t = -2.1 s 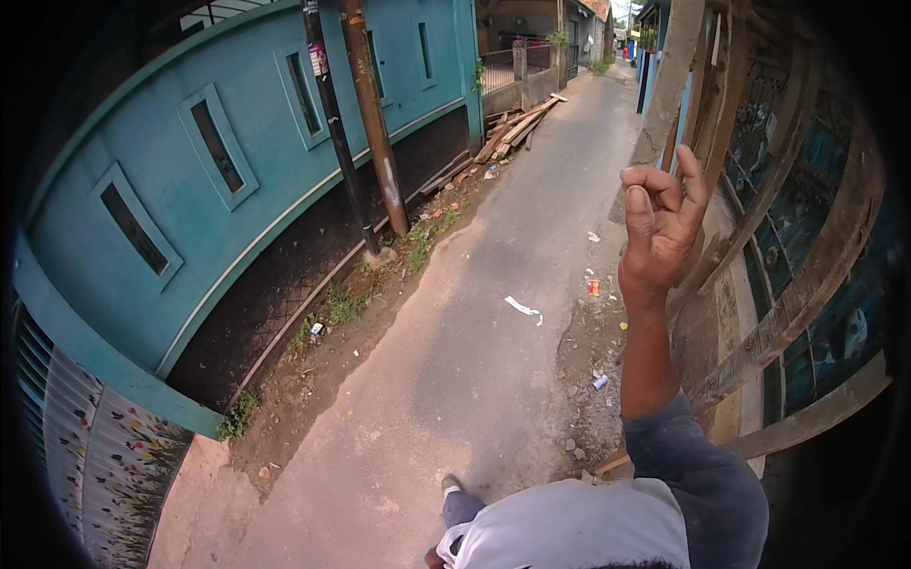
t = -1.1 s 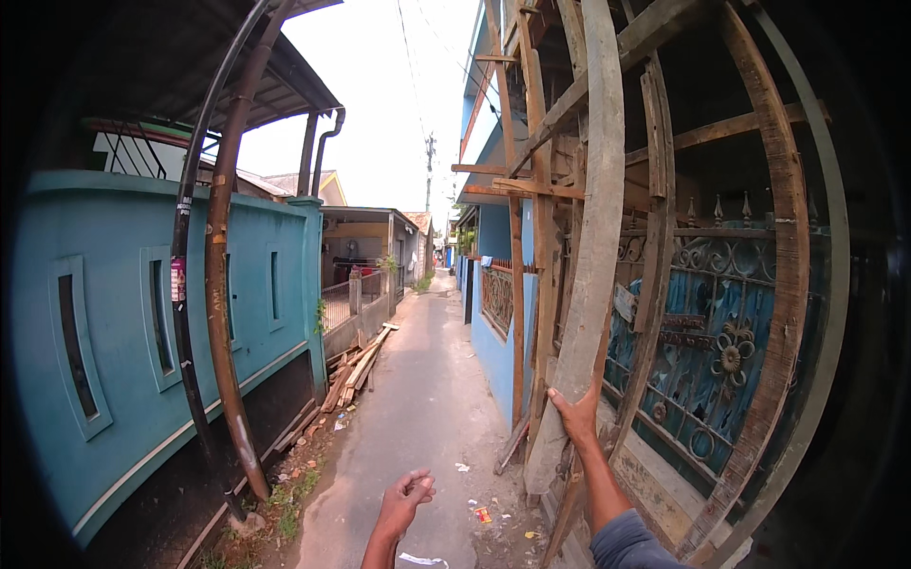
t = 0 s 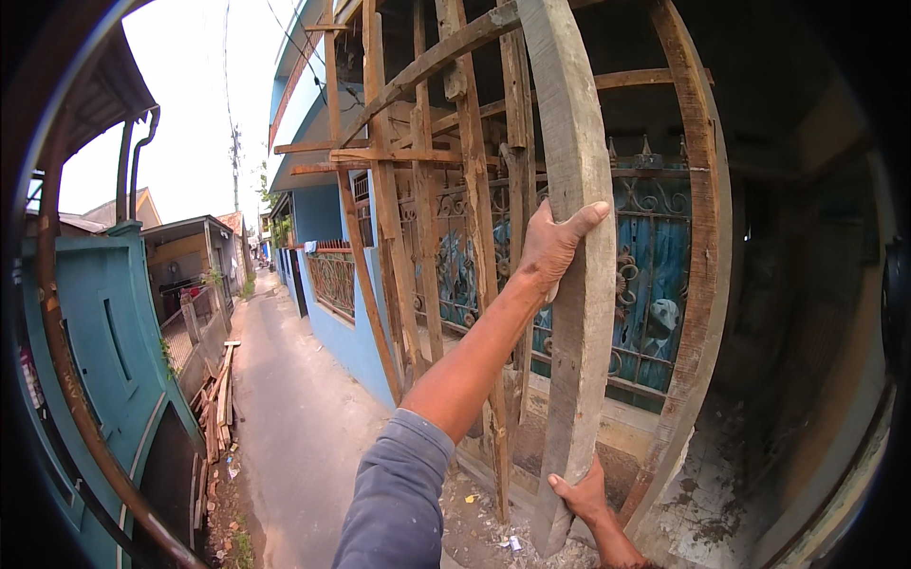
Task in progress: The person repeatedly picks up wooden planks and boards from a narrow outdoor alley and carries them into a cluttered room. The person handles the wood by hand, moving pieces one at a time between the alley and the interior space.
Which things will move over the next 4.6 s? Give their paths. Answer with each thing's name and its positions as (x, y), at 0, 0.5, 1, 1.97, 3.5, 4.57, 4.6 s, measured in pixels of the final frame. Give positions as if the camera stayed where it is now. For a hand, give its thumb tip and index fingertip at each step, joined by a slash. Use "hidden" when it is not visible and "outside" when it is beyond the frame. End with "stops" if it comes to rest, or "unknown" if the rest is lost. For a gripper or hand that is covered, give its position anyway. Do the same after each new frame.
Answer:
long grey wooden plank: (585, 249) (503, 271) (516, 350) (384, 365) (224, 355) (238, 328) (237, 328)
left hand: (604, 208)/(576, 203) (526, 347)/(498, 316) (518, 515)/(494, 465) unknown
right hand: (550, 479)/(571, 443) (577, 343)/(586, 272) (522, 274)/(532, 257) (407, 469)/(408, 432) (269, 400)/(270, 414) (265, 351)/(266, 360) (265, 350)/(266, 359)

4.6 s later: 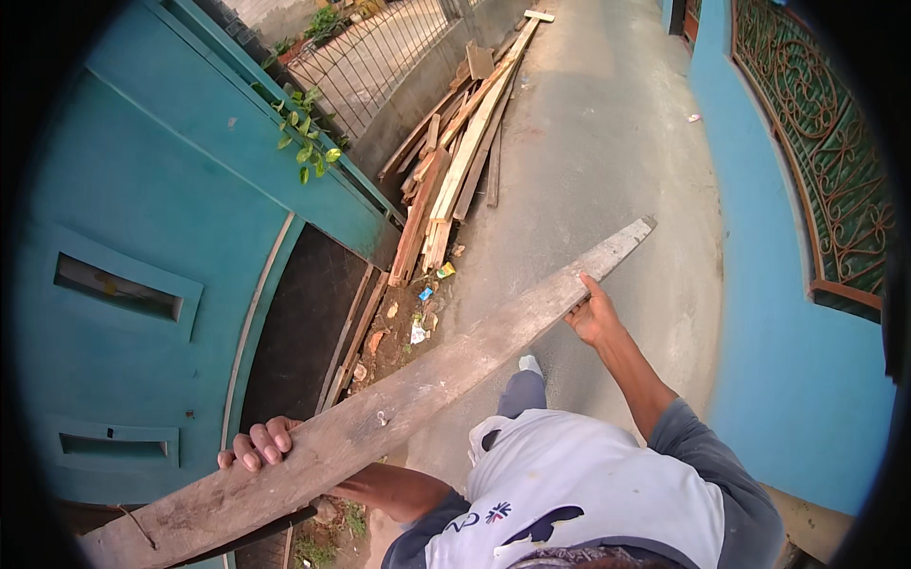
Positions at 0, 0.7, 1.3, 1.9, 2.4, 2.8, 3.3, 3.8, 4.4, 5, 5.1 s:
long grey wooden plank: (419, 393) (524, 203) (548, 119) (526, 75) (510, 45) (491, 30) (483, 31) stops
left hand: (230, 499)/(220, 462) (449, 172)/(458, 158) (497, 115)/(502, 106) (502, 69)/(502, 64) (494, 49)/(494, 43) (477, 49)/(477, 44) (476, 61)/(467, 54) (477, 64)/(471, 65) (473, 63)/(478, 69) outside outside
right hand: (580, 272)/(570, 278) (613, 147)/(607, 160) (597, 75)/(599, 86) (573, 39)/(571, 47) (546, 13)/(545, 20) outside outside outside outside/(502, 3) (492, 4)/(492, 11) (490, 5)/(490, 12)

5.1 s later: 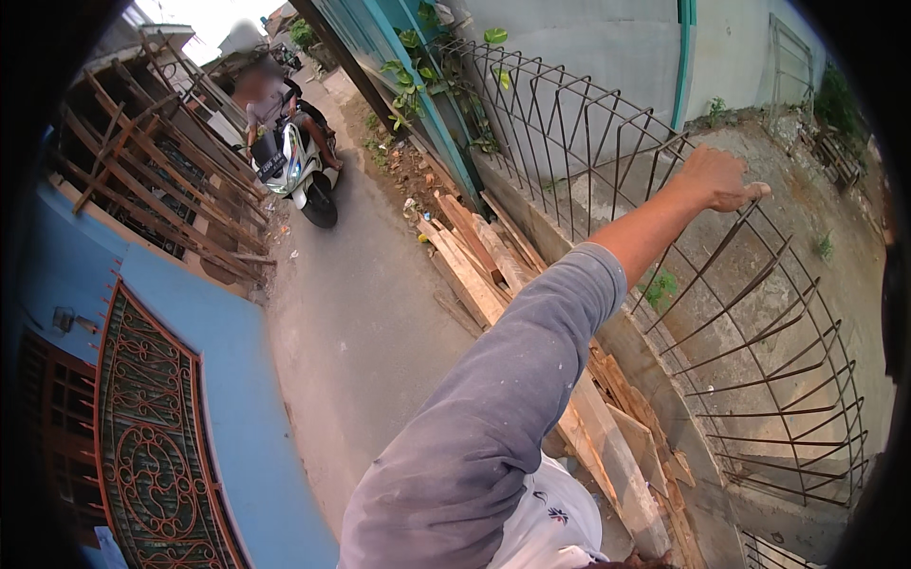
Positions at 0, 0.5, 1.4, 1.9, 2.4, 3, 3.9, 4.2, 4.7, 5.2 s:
long grey wooden plank: (598, 424) (594, 401) (621, 423) (619, 432) (614, 431) (603, 398) stops
left hand: (766, 195)/(729, 183) (762, 197)/(728, 188) (743, 172)/(721, 161) (743, 164)/(713, 151) (738, 156)/(709, 152) (741, 164)/(718, 158) (741, 171)/(716, 158) (761, 182)/(727, 169) (768, 188)/(736, 174) (770, 183)/(748, 159)
right hand: (678, 539)/(673, 532) (684, 520)/(676, 518) (681, 520)/(671, 524) (669, 523)/(654, 528) (663, 522)/(649, 523) (668, 507)/(658, 505) (624, 489)/(619, 488) (625, 496)/(621, 496) (626, 479)/(623, 481) (602, 474)/(600, 474)

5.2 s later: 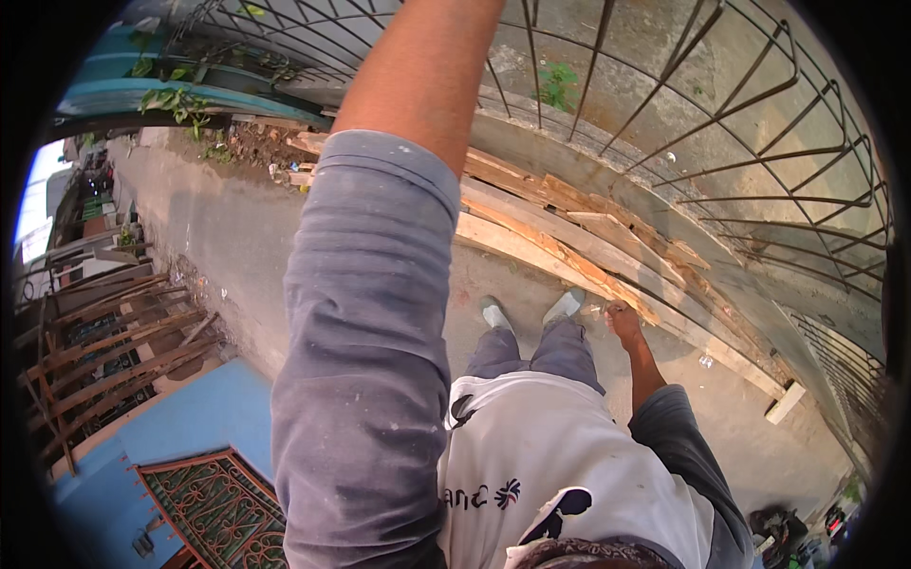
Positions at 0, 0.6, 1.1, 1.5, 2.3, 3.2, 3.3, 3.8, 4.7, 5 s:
right hand: (609, 308)/(607, 308) (579, 310)/(580, 313) (511, 254)/(513, 256) (469, 245)/(473, 245) (299, 247)/(303, 244) (226, 203)/(230, 200) (221, 208)/(225, 205) (183, 229)/(185, 229) (167, 204)/(171, 201) (174, 196)/(179, 194)

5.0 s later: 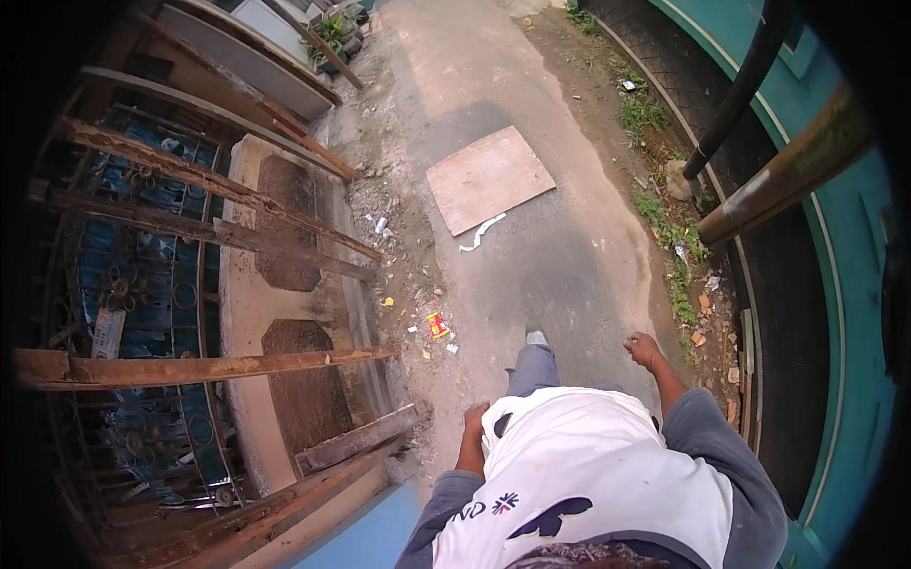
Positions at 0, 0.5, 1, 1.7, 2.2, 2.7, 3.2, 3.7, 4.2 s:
square plywood board: (488, 179) (488, 179) (488, 179) (488, 179) (488, 179) (500, 180) (499, 162) (500, 135) (598, 86)
left hand: (494, 400)/(492, 402) (492, 233)/(491, 238) (539, 195)/(538, 200) (535, 189)/(537, 196) (531, 196)/(531, 211) (524, 197)/(529, 214) (515, 171)/(521, 178) (497, 135)/(497, 142) (570, 113)/(572, 124)
right hand: (629, 345)/(632, 342) (657, 330)/(656, 334) (630, 243)/(633, 247) (611, 251)/(623, 248) (622, 245)/(633, 240) (627, 232)/(640, 228) (623, 227)/(636, 226) (620, 237)/(631, 228) (655, 141)/(655, 125)

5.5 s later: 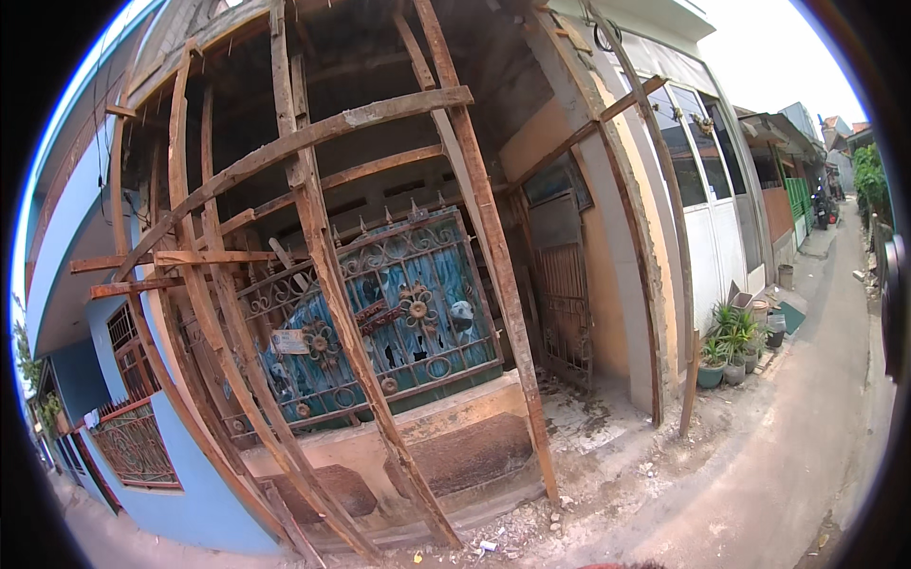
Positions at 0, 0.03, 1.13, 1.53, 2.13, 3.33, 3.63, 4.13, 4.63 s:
square plywood board: hidden hidden (703, 427) (678, 406) (636, 368) (558, 368) (542, 356) (511, 357) (493, 361)
left hand: (538, 560)/(533, 566) (538, 559)/(533, 565) (539, 467)/(538, 472) (463, 542)/(464, 557) (608, 463)/(603, 467) (493, 443)/(489, 457) (564, 476)/(565, 474) (568, 410)/(571, 418) (591, 398)/(594, 404)
right hand: outside outside (724, 417)/(728, 415) (696, 386)/(700, 384) (643, 348)/(644, 347) (570, 355)/(570, 353) (546, 340)/(548, 340) (511, 345)/(510, 346) (491, 356)/(488, 358)

